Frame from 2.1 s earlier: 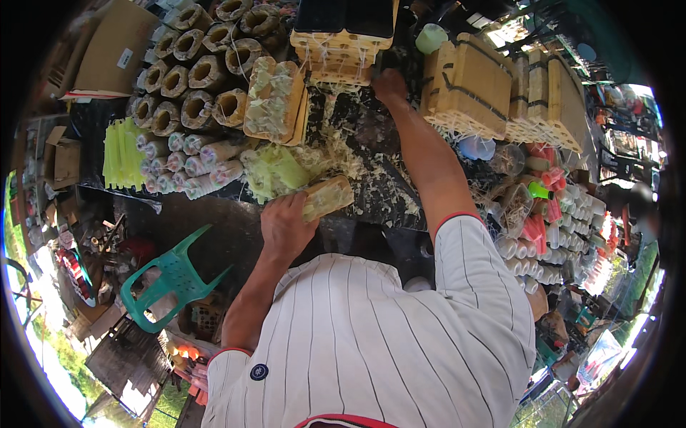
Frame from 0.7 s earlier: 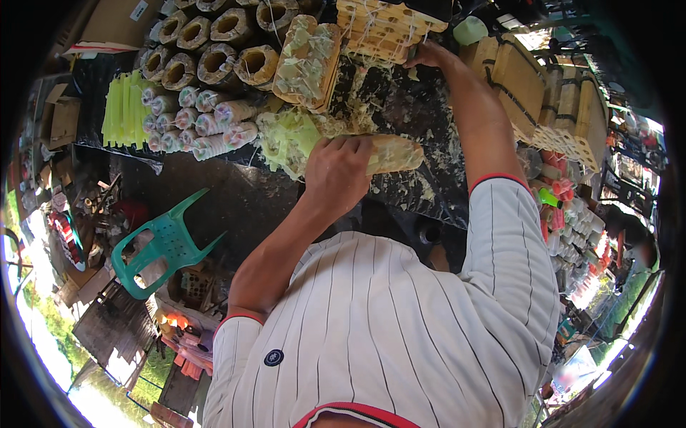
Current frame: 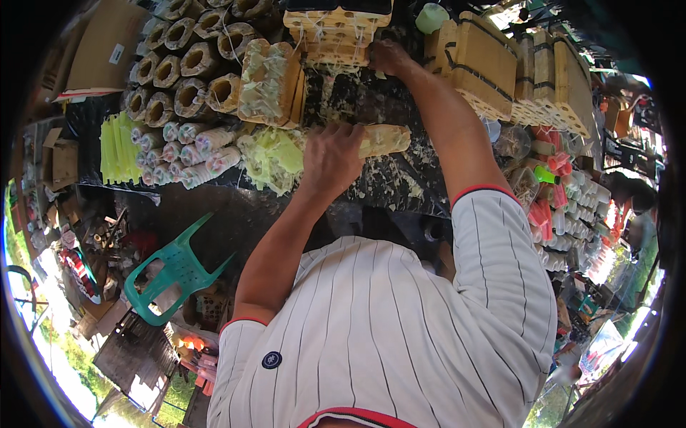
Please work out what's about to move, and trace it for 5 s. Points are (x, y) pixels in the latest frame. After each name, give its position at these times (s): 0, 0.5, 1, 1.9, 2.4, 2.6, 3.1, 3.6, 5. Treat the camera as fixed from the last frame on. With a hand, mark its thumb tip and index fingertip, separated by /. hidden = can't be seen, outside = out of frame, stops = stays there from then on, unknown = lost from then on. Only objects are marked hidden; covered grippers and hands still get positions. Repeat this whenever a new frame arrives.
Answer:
yellow wax-covered candle mold block: (375, 140) (379, 143) (372, 147) (341, 175) (307, 200) (299, 208) (292, 204) (292, 199) (322, 150)
dark flat metal scraper: (371, 55) (377, 108) (380, 79) (387, 68) (377, 69) (373, 70) hidden hidden hidden
left hand: (354, 151)/(357, 134) (360, 153)/(362, 137) (354, 161)/(356, 140) (327, 195)/(322, 176) (291, 222)/(285, 201) (289, 228)/(282, 209) (279, 223)/(272, 205) (279, 218)/(270, 197) (297, 176)/(277, 142)
right hand: (370, 65)/(375, 51) (380, 106)/(393, 89) (370, 95)/(394, 70) (383, 83)/(390, 75) (394, 82)/(398, 84) (376, 82)/(383, 80) (326, 122)/(327, 113) (337, 121)/(340, 112) (331, 140)/(336, 131)

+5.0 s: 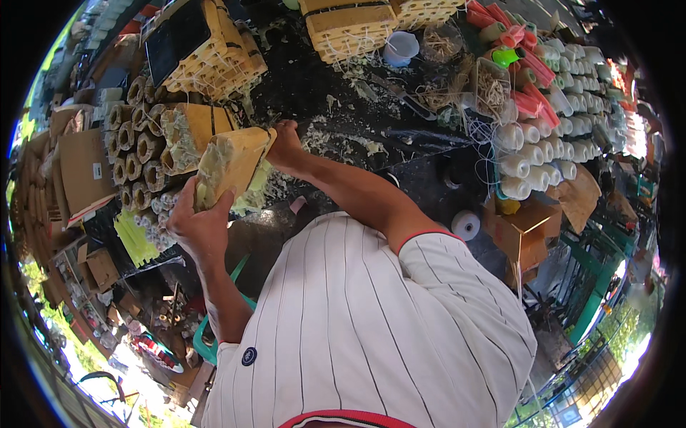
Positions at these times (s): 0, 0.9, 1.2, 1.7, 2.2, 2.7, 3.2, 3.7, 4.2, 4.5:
yellow wax-covered candle mold block: (233, 164) (208, 201) (209, 205) (210, 216) (234, 201) (243, 202) (230, 219) (270, 148) (292, 118) (299, 114)
dark flat metal scraper: hidden (326, 125) (260, 144) (283, 129) (309, 113) (337, 97) (269, 119) (384, 119) (389, 118) (393, 118)
left hand: (224, 193)/(195, 178) (206, 224)/(180, 211) (207, 227)/(181, 214) (209, 238)/(184, 226) (235, 222)/(210, 207) (244, 224)/(216, 207) (231, 238)/(210, 225) (266, 171)/(248, 151) (287, 134)/(272, 115) (291, 137)/(274, 113)
right hand: (278, 145)/(280, 135) (317, 147)/(324, 140) (276, 150)/(277, 145) (273, 145)/(276, 143) (302, 104)/(306, 104) (335, 103)/(337, 102) (279, 124)/(284, 118) (386, 105)/(402, 110) (352, 103)/(365, 88) (327, 94)/(327, 92)

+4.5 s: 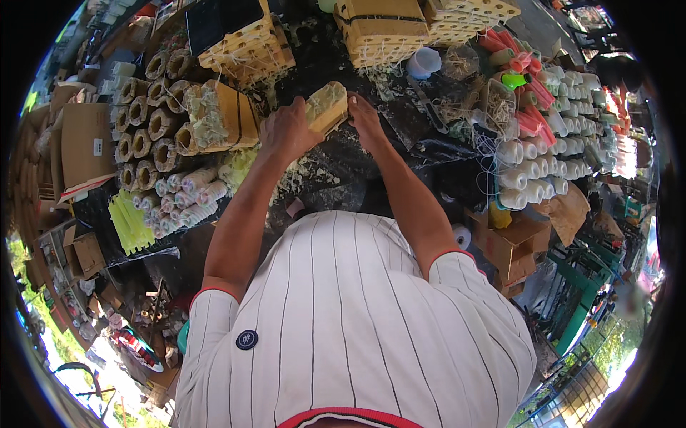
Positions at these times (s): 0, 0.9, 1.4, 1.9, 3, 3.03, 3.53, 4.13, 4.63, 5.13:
yellow wax-covered candle mold block: (325, 110) (248, 139) (239, 189) (267, 178) (345, 133) (348, 133) (344, 132) (337, 155) stops
dark flat metal scraper: (405, 123) (405, 123) (405, 123) (405, 123) (405, 123) (405, 123) (405, 128) (399, 143) (375, 162) (373, 158)
left hand: (318, 130)/(305, 105) (238, 170)/(215, 153) (232, 222)/(208, 209) (255, 209)/(235, 192) (328, 146)/(326, 111) (324, 148)/(320, 113) (329, 154)/(323, 133) (346, 163)/(346, 138) (349, 167)/(349, 144) (351, 178)/(353, 149)
right hand: (352, 96)/(350, 95) (321, 101)/(321, 99) (324, 124)/(317, 105) (301, 116)/(306, 112) (357, 139)/(367, 111) (363, 135)/(371, 108) (393, 116)/(408, 97) (404, 148)/(402, 135) (394, 176)/(382, 151) (389, 170)/(377, 148)

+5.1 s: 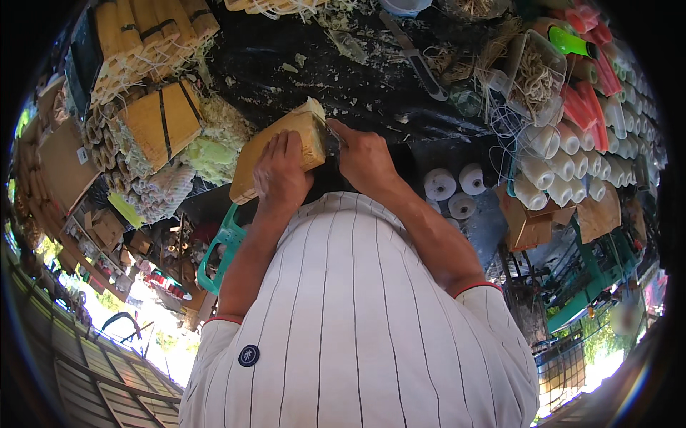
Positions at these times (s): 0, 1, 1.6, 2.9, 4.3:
yellow wax-covered candle mold block: (279, 148) (282, 143) (281, 144) (281, 147) (195, 189)
dark flat metal scraper: (328, 137) (320, 142) (325, 144) (323, 136) (350, 61)
left hand: (301, 165)/(295, 134) (298, 159)/(293, 132) (294, 160)/(290, 127) (296, 164)/(292, 137) (201, 219)/(175, 203)
right hand: (345, 156)/(331, 125) (339, 167)/(324, 138) (340, 168)/(329, 140) (340, 155)/(326, 129) (351, 74)/(363, 59)

